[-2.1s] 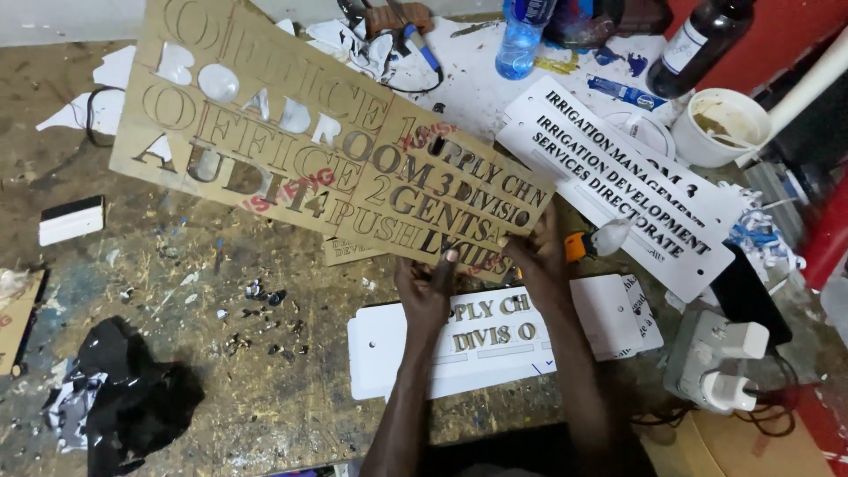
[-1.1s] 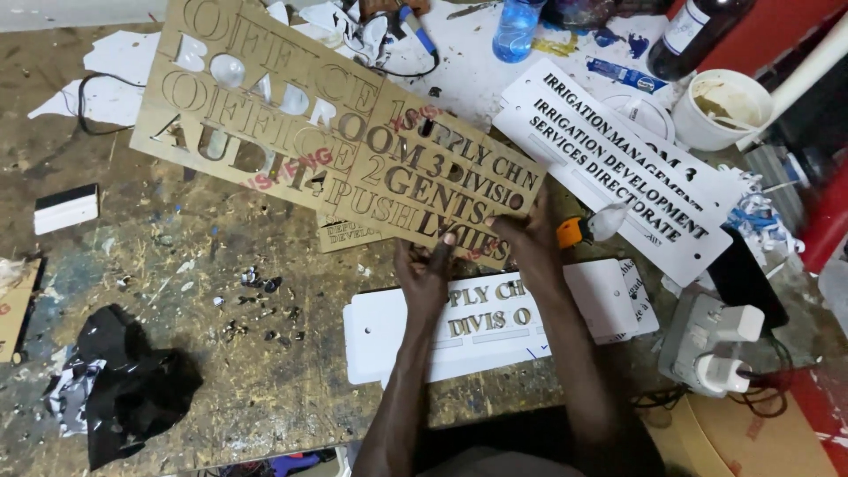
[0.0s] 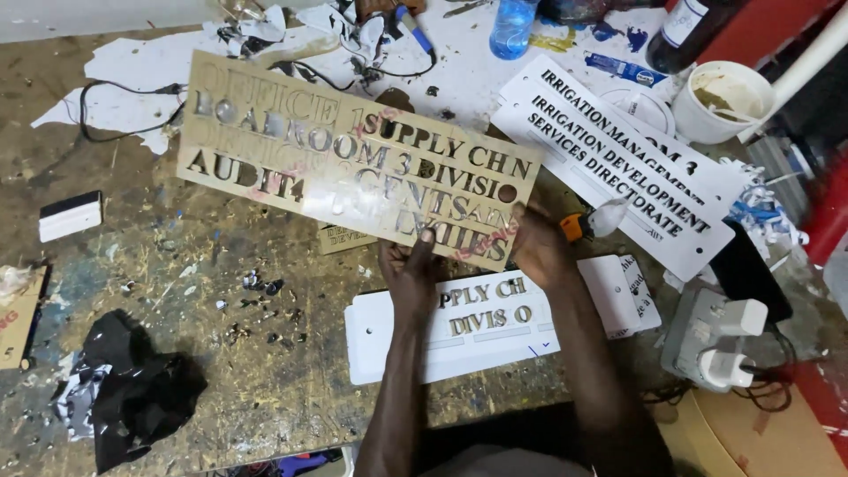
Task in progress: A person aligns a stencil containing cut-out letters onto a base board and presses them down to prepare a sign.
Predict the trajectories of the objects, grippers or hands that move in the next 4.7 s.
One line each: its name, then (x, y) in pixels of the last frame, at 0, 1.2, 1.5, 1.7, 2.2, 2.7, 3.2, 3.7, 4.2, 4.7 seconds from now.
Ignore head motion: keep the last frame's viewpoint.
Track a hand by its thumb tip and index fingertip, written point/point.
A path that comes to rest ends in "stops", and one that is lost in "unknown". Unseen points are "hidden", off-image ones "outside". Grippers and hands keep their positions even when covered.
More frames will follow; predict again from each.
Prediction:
brown stencil sheet with cut-out letters: (360, 162) (398, 160) (414, 162) (420, 160) (423, 162) (379, 151) (341, 124) (368, 190) (425, 187) (413, 197)
left hand: (426, 231)/(408, 217) (435, 236)/(423, 236) (441, 239)/(427, 234) (442, 243)/(429, 234) (443, 242)/(428, 236) (426, 241)/(411, 239) (466, 236)/(450, 223) (422, 240)/(433, 216) (459, 244)/(462, 239) (479, 256)/(466, 243)
right hand: (512, 199)/(509, 195) (553, 236)/(539, 229) (575, 248)/(561, 240) (581, 253)/(568, 245) (535, 226)/(523, 218) (512, 226)/(517, 196) (508, 228)/(516, 198) (519, 224)/(526, 199) (538, 211)/(531, 205) (534, 227)/(520, 216)

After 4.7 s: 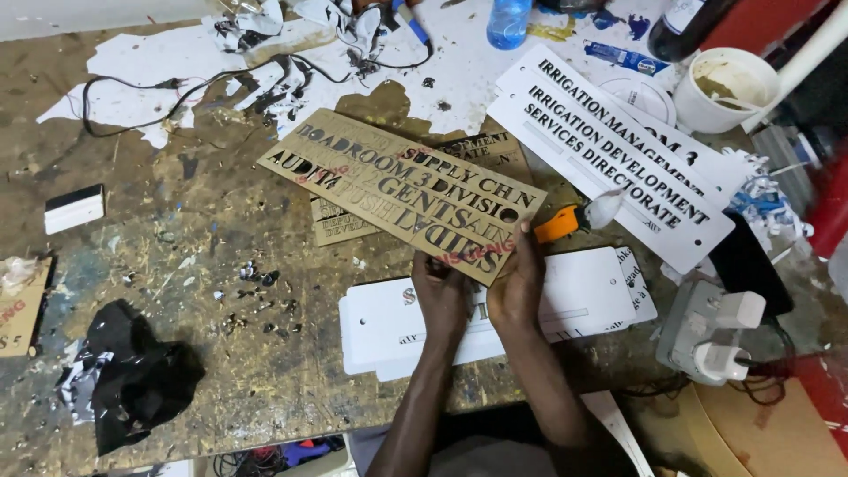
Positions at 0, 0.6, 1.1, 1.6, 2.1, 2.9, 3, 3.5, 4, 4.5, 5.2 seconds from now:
brown stencil sheet with cut-out letters: (404, 192) (409, 195) (405, 191) (404, 189) (405, 192) (392, 195) (393, 195) (378, 208) (348, 223) stops
small cut-out letter I: hidden hidden hidden hidden hidden (561, 279) (566, 281) (565, 275) (512, 298) (497, 308) (485, 312)
left hand: (471, 251)/(458, 238) (477, 252)/(476, 236) (478, 247)/(484, 240) (474, 254)/(473, 245) (476, 242)/(479, 245) (413, 266)/(434, 254) (420, 267)/(435, 260) (399, 273)/(406, 271) (359, 302)/(356, 289) (365, 295)/(363, 286) (371, 293)/(368, 285)
right hand: (524, 222)/(512, 211) (528, 222)/(520, 205) (496, 244)/(501, 224) (497, 233)/(499, 214) (499, 232)/(500, 213) (565, 261)/(556, 252) (569, 267)/(558, 259) (569, 275)/(559, 269) (514, 295)/(506, 292) (507, 302)/(497, 298) (512, 294)/(503, 288)

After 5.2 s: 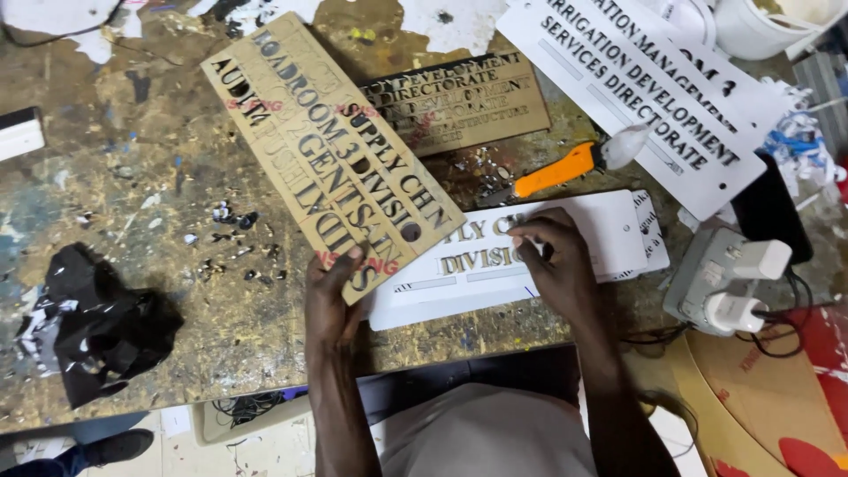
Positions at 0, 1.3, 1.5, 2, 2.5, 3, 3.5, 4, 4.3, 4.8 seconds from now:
brown stencil sheet with cut-out letters: (334, 156) (352, 76) (360, 78) (367, 117) (381, 121) (373, 128) stops
left hand: (362, 239)/(358, 230) (451, 219)/(448, 208) (450, 215)/(450, 203) (421, 206)/(418, 194) (402, 212)/(411, 189) (411, 208)/(409, 191) (393, 204)/(401, 194) (399, 208)/(401, 192) (404, 213)/(404, 198) (396, 206)/(397, 188)
right hand: (516, 240)/(507, 234) (457, 212)/(441, 195) (467, 206)/(441, 200) (444, 235)/(428, 206) (439, 222)/(441, 202) (446, 235)/(427, 206) (455, 222)/(419, 196) (454, 232)/(421, 202) (450, 233)/(418, 202) (446, 234)/(415, 198)

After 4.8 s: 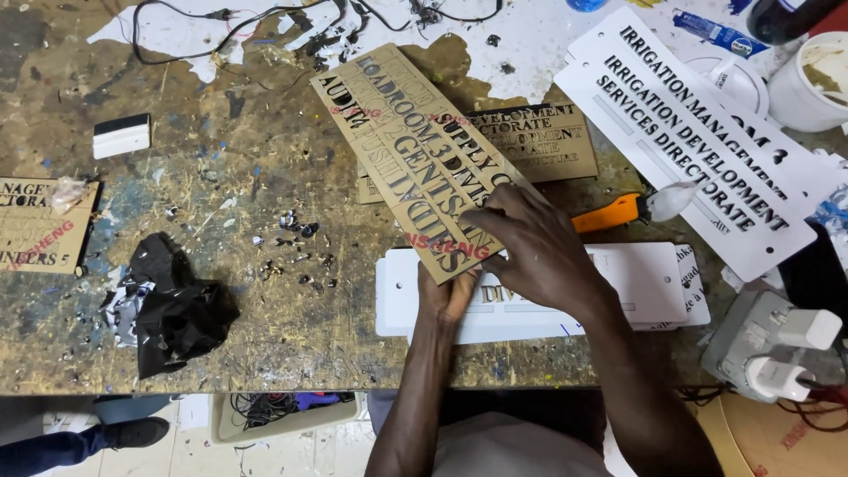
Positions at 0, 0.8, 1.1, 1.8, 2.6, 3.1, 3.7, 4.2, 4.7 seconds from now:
brown stencil sheet with cut-out letters: (429, 159) (430, 158) (427, 165) (430, 160) (427, 165) (428, 163) (420, 163) (413, 162) (409, 157)
left hand: (444, 231)/(446, 215) (459, 233)/(446, 216) (460, 233)/(454, 218) (455, 259)/(454, 237) (462, 253)/(453, 235) (468, 259)/(450, 244) (474, 286)/(460, 258) (469, 268)/(462, 272) (468, 271)/(456, 258)
right hand: (493, 262)/(468, 226) (505, 257)/(473, 224) (495, 265)/(469, 230) (495, 255)/(480, 239) (484, 260)/(476, 251) (482, 258)/(473, 249) (519, 251)/(513, 228) (487, 261)/(476, 244) (490, 246)/(476, 243)

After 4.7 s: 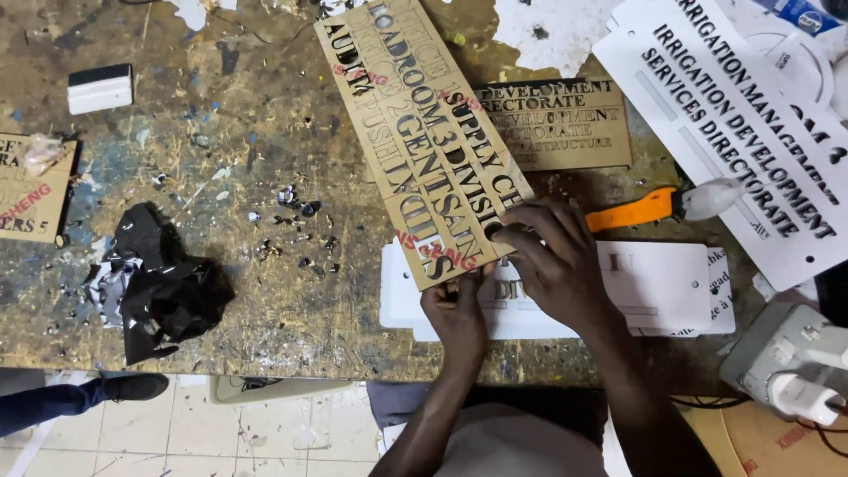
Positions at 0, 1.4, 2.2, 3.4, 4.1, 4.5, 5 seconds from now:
brown stencil sheet with cut-out letters: (424, 135) (413, 138) (409, 139) (407, 141) (404, 141) stops
left hand: (482, 265)/(469, 251) (444, 262)/(440, 253) (451, 264)/(424, 242) (418, 254)/(418, 229) (413, 261)/(423, 229) (407, 257)/(418, 225) (410, 249)/(423, 219)
right hand: (509, 242)/(494, 238) (498, 233)/(470, 234) (484, 241)/(468, 239) (492, 234)/(461, 235) (476, 252)/(453, 248) (470, 249)/(438, 250) (475, 238)/(443, 244)

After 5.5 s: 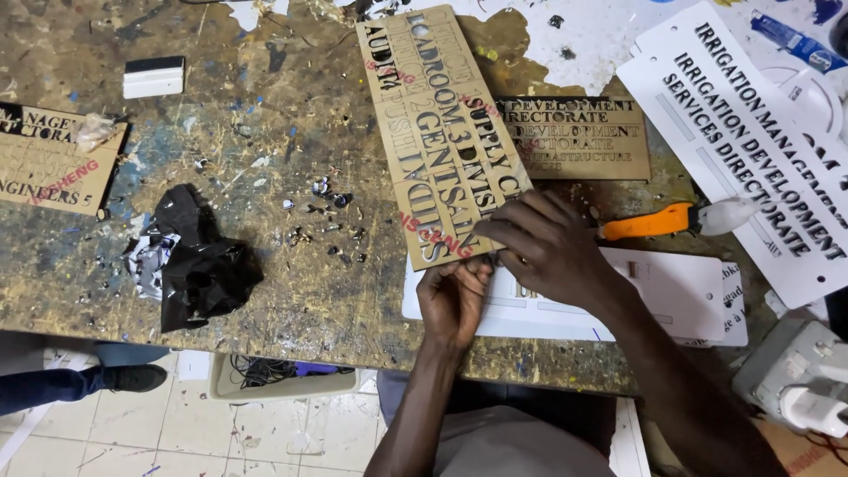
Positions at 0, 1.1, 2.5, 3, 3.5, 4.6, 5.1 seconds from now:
brown stencil sheet with cut-out letters: (443, 135) (468, 130) (467, 127) (452, 137) (468, 123) (482, 143) (490, 139)
left hand: (455, 270)/(459, 266) (475, 247)/(515, 246) (464, 244)/(484, 255) (459, 245)/(473, 249) (443, 232)/(457, 214) (475, 219)/(484, 208) (480, 211)/(489, 206)
right hand: (507, 236)/(483, 235) (482, 287)/(486, 262) (640, 281)/(645, 261) (654, 270)/(660, 251) (544, 208)/(544, 193) (582, 209)/(563, 194) (570, 215)/(554, 187)

